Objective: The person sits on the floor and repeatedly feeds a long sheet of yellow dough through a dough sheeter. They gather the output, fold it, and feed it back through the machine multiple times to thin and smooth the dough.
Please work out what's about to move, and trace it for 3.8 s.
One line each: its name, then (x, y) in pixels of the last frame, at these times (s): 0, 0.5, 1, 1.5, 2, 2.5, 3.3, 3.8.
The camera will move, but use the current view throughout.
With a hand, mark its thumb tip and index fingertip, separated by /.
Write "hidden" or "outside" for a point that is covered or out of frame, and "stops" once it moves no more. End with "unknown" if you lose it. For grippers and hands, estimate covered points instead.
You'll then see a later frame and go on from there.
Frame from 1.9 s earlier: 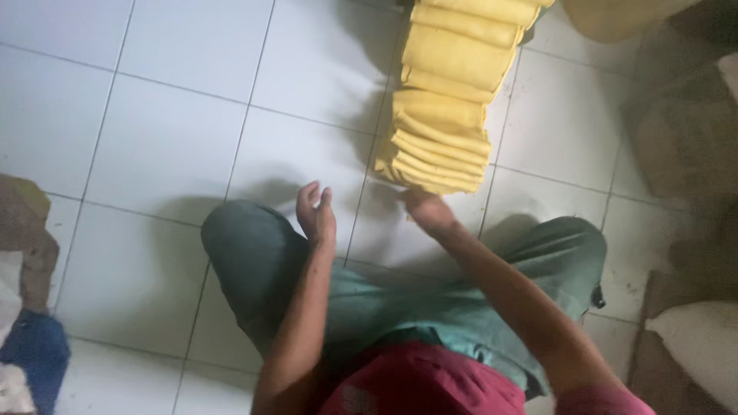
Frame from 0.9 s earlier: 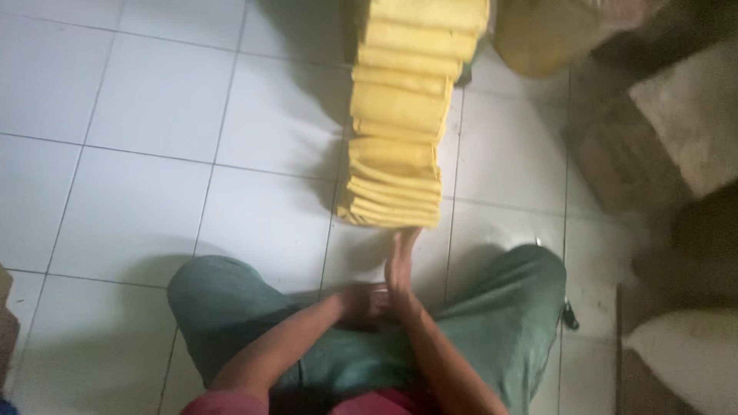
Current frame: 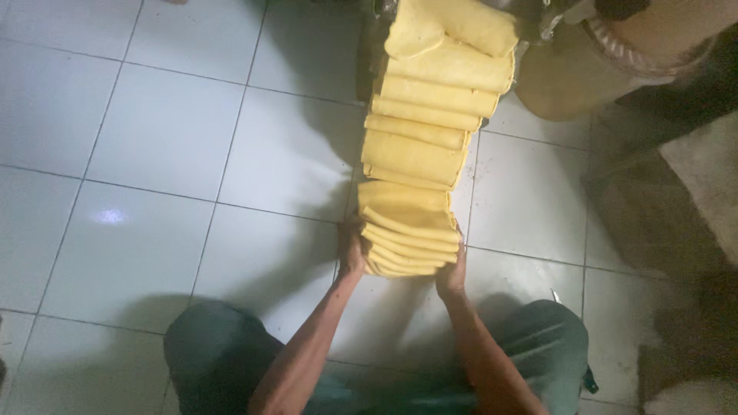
long yellow dough sheet: (417, 156) (417, 178) (414, 197) (416, 182) (418, 169) (419, 155) stops
left hand: (356, 207)/(365, 198) (350, 271)/(347, 256) (355, 300)/(369, 308) (286, 284)/(245, 293) (339, 313)/(325, 305) (384, 258)/(391, 234) (385, 295)/(390, 264) (390, 293)/(391, 263)
right hand: (460, 234)/(450, 217) (443, 293)/(435, 268) (466, 310)/(444, 313) (435, 301)/(465, 268) (435, 283)/(447, 258) (422, 262)/(425, 235) (411, 252)/(416, 232) (414, 228)/(416, 213)

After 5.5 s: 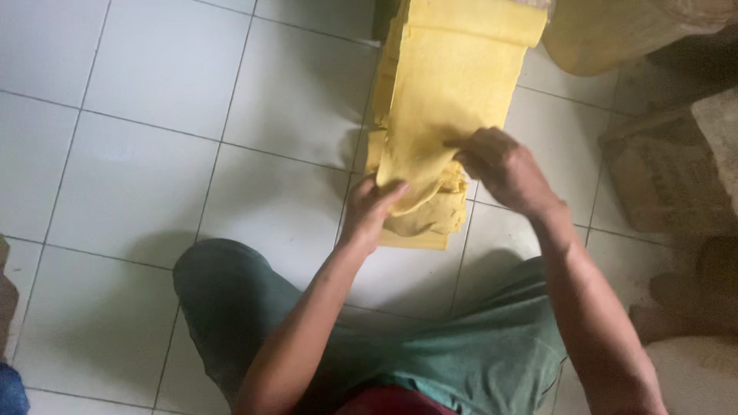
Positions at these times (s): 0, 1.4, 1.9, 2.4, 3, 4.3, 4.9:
long yellow dough sheet: (444, 115) (424, 138) (425, 137) (431, 139) (430, 148) (475, 46) (475, 46)
right hand: (462, 160)/(450, 144) (473, 186)/(435, 174) (447, 206)/(420, 193) (423, 231)/(421, 220) (456, 143)/(462, 128) outside (575, 70)/(558, 64)

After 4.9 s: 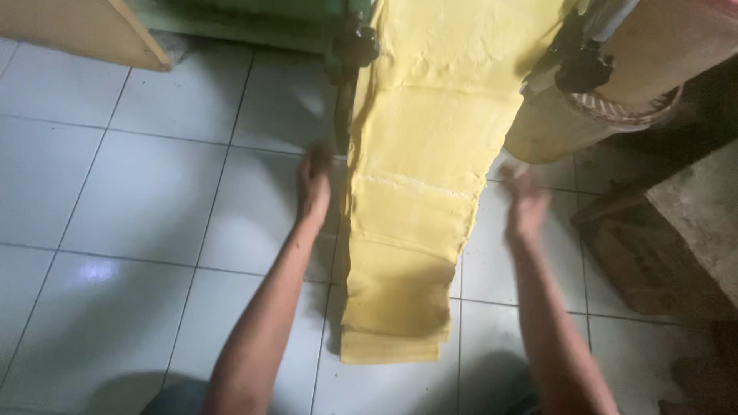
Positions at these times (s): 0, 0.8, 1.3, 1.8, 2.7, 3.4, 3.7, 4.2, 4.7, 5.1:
long yellow dough sheet: (417, 184) (424, 167) (424, 176) (419, 235) outside (416, 295) (415, 319) (419, 305) (415, 247) (428, 360)
left hand: (326, 145)/(323, 140) (362, 179)/(373, 180) (353, 265)/(361, 260) (334, 310)/(332, 288) outside/(436, 382) (379, 309)/(381, 284) (352, 346)/(357, 313) (370, 356)/(376, 327) (368, 393)/(367, 358) (376, 372)/(372, 334)
right hand: (524, 173)/(510, 165) (439, 210)/(428, 199) (437, 288)/(430, 273) (468, 327)/(462, 305) (508, 399)/(497, 384) (445, 323)/(444, 301) (426, 356)/(417, 325) (435, 360)/(425, 327) (424, 375)/(422, 347) (456, 357)/(443, 328)

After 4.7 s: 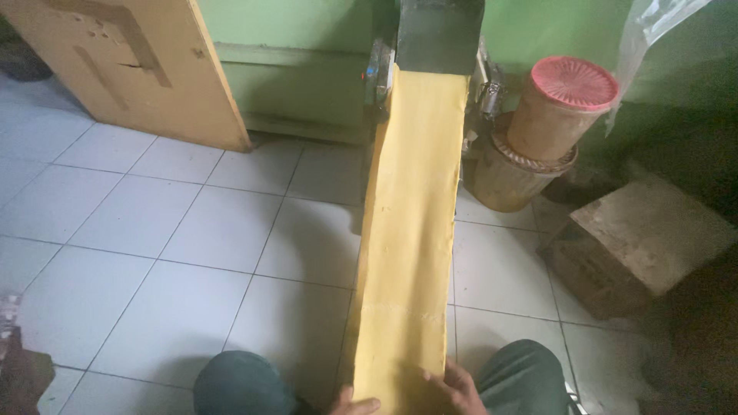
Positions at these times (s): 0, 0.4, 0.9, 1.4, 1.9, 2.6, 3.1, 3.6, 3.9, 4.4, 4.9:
long yellow dough sheet: (411, 242) (413, 247) (413, 237) (410, 237) (398, 248) (400, 263) (428, 246) (439, 247) (428, 246) (415, 237) (420, 242)
left hand: (378, 398)/(377, 375) (385, 347)/(382, 327) (380, 213)/(364, 196) (386, 141)/(357, 128) (380, 354)/(390, 351) (387, 388)/(398, 388) (313, 314)/(296, 301) (360, 305)/(357, 287) (355, 310)/(357, 306) (366, 303)/(372, 298) (407, 290)/(402, 283)
right hand: (425, 370)/(423, 352) (441, 311)/(432, 299) (439, 314)/(435, 303) (422, 351)/(420, 334) (396, 343)/(386, 334) (464, 303)/(465, 294) (445, 304)/(439, 298) (453, 334)/(453, 333) (451, 330)/(455, 323) (440, 344)/(437, 340) (457, 323)/(453, 316)

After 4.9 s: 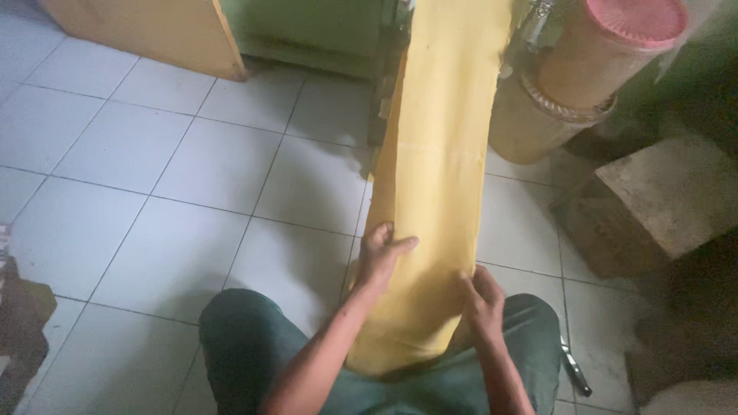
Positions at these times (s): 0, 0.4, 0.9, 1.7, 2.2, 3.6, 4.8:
long yellow dough sheet: (432, 190) (425, 205) (427, 203) (420, 188) (426, 187) (421, 189) (425, 184)
left hand: (414, 240)/(409, 233) (358, 297)/(343, 282) (379, 345)/(360, 324) (368, 309)/(362, 301) (382, 333)/(380, 311) (377, 325)/(358, 310) (377, 300)/(362, 280)
right hand: (463, 276)/(459, 268) (454, 306)/(451, 298) (432, 328)/(438, 316) (442, 322)/(448, 313) (440, 325)/(447, 317) (427, 316)/(421, 311) (444, 302)/(454, 282)

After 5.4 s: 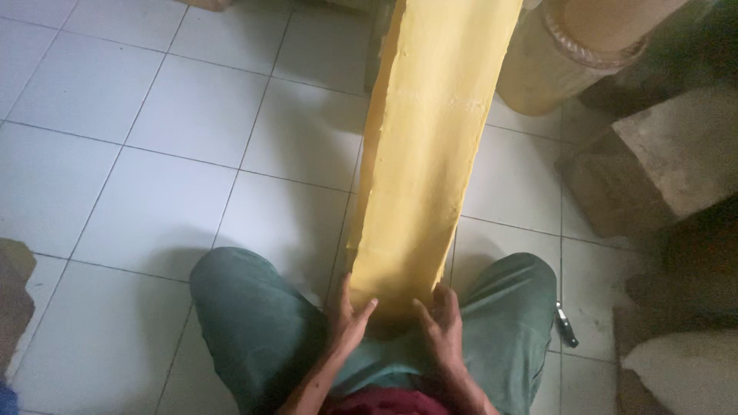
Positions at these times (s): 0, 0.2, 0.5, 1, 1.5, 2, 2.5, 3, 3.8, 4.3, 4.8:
long yellow dough sheet: (424, 161) (421, 160) (423, 163) (427, 136) (427, 129) (428, 126) (441, 124) (433, 141) (428, 151) (426, 155) (427, 160)
left hand: (375, 301)/(348, 275) (373, 298)/(351, 283) (383, 291)/(378, 272) (387, 252)/(375, 237) (380, 263)/(377, 245) (374, 282)/(364, 261) (375, 297)/(376, 275) (345, 245)/(343, 237) (356, 234)/(357, 238) (370, 271)/(345, 250) (364, 276)/(354, 274)
right hand: (417, 301)/(430, 283) (414, 291)/(419, 286) (425, 277)/(426, 264) (426, 249)/(429, 228) (427, 259)/(426, 256) (423, 272)/(415, 266) (430, 277)/(419, 277) (464, 256)/(461, 250) (445, 243)/(419, 243) (432, 264)/(446, 245) (438, 256)/(429, 245)

